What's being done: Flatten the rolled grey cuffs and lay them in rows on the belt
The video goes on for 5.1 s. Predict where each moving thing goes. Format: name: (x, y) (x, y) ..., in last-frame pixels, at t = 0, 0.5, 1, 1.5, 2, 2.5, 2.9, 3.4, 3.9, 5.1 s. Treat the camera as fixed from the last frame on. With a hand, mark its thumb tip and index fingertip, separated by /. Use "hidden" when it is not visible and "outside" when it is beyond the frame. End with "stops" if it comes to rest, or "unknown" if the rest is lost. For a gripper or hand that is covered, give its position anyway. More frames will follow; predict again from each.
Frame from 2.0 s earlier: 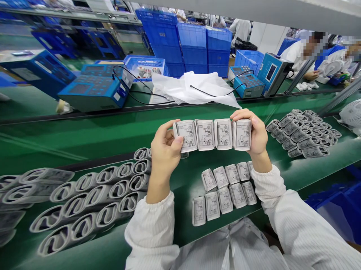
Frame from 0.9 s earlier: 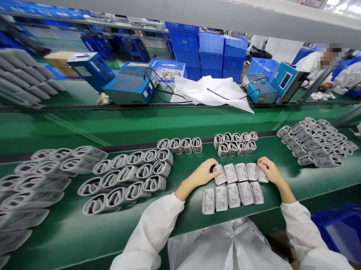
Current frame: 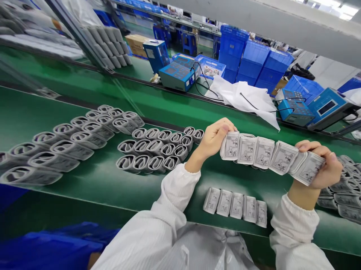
left hand: (227, 123)/(232, 137) (223, 121)/(230, 135) (231, 130)/(230, 136) (226, 126)/(232, 134) (229, 122)/(233, 132) (233, 125)/(232, 132) (230, 126)/(231, 132) (231, 127)/(234, 130) (234, 128)/(232, 130) (242, 137)/(233, 126)
right hand: (331, 155)/(309, 162) (325, 152)/(305, 159) (327, 152)/(306, 156) (328, 152)/(306, 156) (331, 155)/(310, 157) (331, 154)/(311, 154) (331, 155)/(312, 154) (333, 154)/(310, 155) (332, 155)/(310, 157) (327, 152)/(307, 159)

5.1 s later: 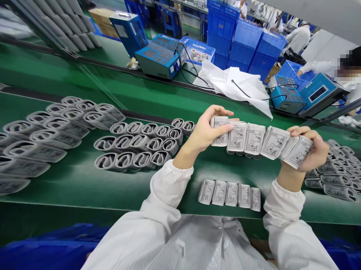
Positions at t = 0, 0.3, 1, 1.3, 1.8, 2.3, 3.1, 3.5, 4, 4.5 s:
row of grey printed cuffs: (256, 140) (256, 140) (258, 141) (259, 143) (261, 146) (259, 143) (254, 142) (251, 145) (248, 143) (248, 143)
left hand: (234, 126)/(224, 115) (235, 127)/(225, 115) (233, 129)/(224, 116) (231, 130)/(224, 116) (232, 133)/(223, 118) (238, 145)/(238, 128) (233, 125)/(231, 134) (233, 134)/(226, 135) (231, 128)/(224, 132) (229, 128)/(223, 131)
right hand: (320, 137)/(300, 146) (319, 138)/(299, 146) (322, 137)/(301, 147) (323, 137)/(302, 148) (327, 140)/(303, 150) (321, 139)/(297, 149) (322, 139)/(299, 149) (314, 135)/(296, 146) (308, 136)/(292, 148) (307, 137)/(292, 149)

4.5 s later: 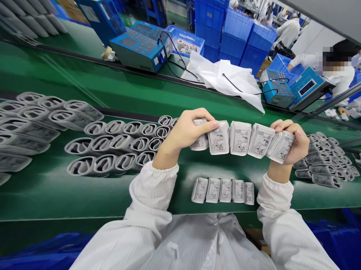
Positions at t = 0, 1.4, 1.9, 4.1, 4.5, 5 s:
row of grey printed cuffs: (240, 139) (240, 140) (241, 141) (221, 155) (221, 157) (224, 162)
left hand: (220, 123)/(214, 127) (219, 124)/(213, 129) (219, 124)/(213, 130) (71, 132)/(56, 126) (122, 146)/(121, 139) (218, 158)/(220, 152)
right hand: (298, 130)/(284, 142) (300, 132)/(285, 144) (300, 132)/(285, 145) (247, 167)/(250, 151) (248, 166)/(250, 156) (228, 157)/(227, 149)

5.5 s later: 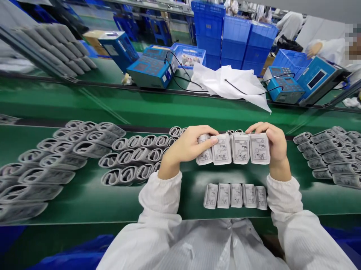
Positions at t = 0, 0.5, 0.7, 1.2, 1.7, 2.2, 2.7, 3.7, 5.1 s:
row of grey printed cuffs: (232, 149) (231, 150) (232, 151) (231, 150) (230, 149) (230, 149) (237, 156) (245, 159) (245, 159)
row of grey printed cuffs: (236, 196) (236, 196) (236, 196) (236, 196) (236, 196) (236, 196) (236, 196) (245, 142) (234, 119)
left hand: (219, 139)/(220, 139) (217, 139)/(218, 140) (217, 139)/(218, 140) (217, 139)/(218, 139) (216, 139)/(217, 139) (217, 139)/(217, 139) (228, 157)/(227, 151) (211, 156)/(211, 127) (208, 137)/(189, 121)
right hand: (265, 130)/(256, 139) (271, 125)/(260, 141) (273, 125)/(261, 141) (275, 124)/(260, 141) (277, 123)/(260, 142) (278, 124)/(259, 142) (258, 143)/(257, 151) (265, 160)/(290, 131) (255, 134)/(279, 104)

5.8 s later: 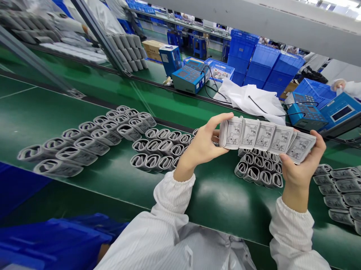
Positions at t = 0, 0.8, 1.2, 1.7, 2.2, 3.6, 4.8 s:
row of grey printed cuffs: (265, 136) (266, 136) (264, 137) (265, 137) (266, 138) (243, 203) hidden
single rolled grey cuff: hidden hidden hidden hidden hidden (220, 195) (102, 170)
left hand: (234, 148)/(231, 117) (235, 148)/(223, 126) (240, 155)/(224, 123) (241, 155)/(223, 120) (240, 155)/(229, 115) (222, 202)/(213, 194) (117, 168)/(103, 167)
right hand: (277, 155)/(310, 133) (278, 155)/(311, 133) (277, 157)/(314, 135) (280, 160)/(315, 136) (280, 160)/(312, 135) (239, 210)/(236, 195) unknown

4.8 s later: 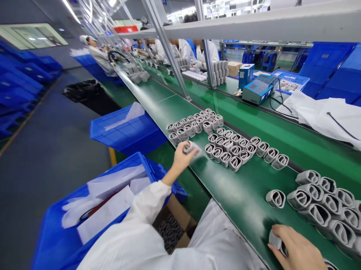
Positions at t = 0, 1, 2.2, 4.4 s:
row of grey printed cuffs: hidden (293, 223) (354, 195) (335, 185)
single rolled grey cuff: (192, 149) (184, 143) (184, 143) hidden
left hand: (197, 150)/(191, 147) (271, 217)/(281, 201) (295, 154)/(306, 142) (297, 152)/(296, 141)

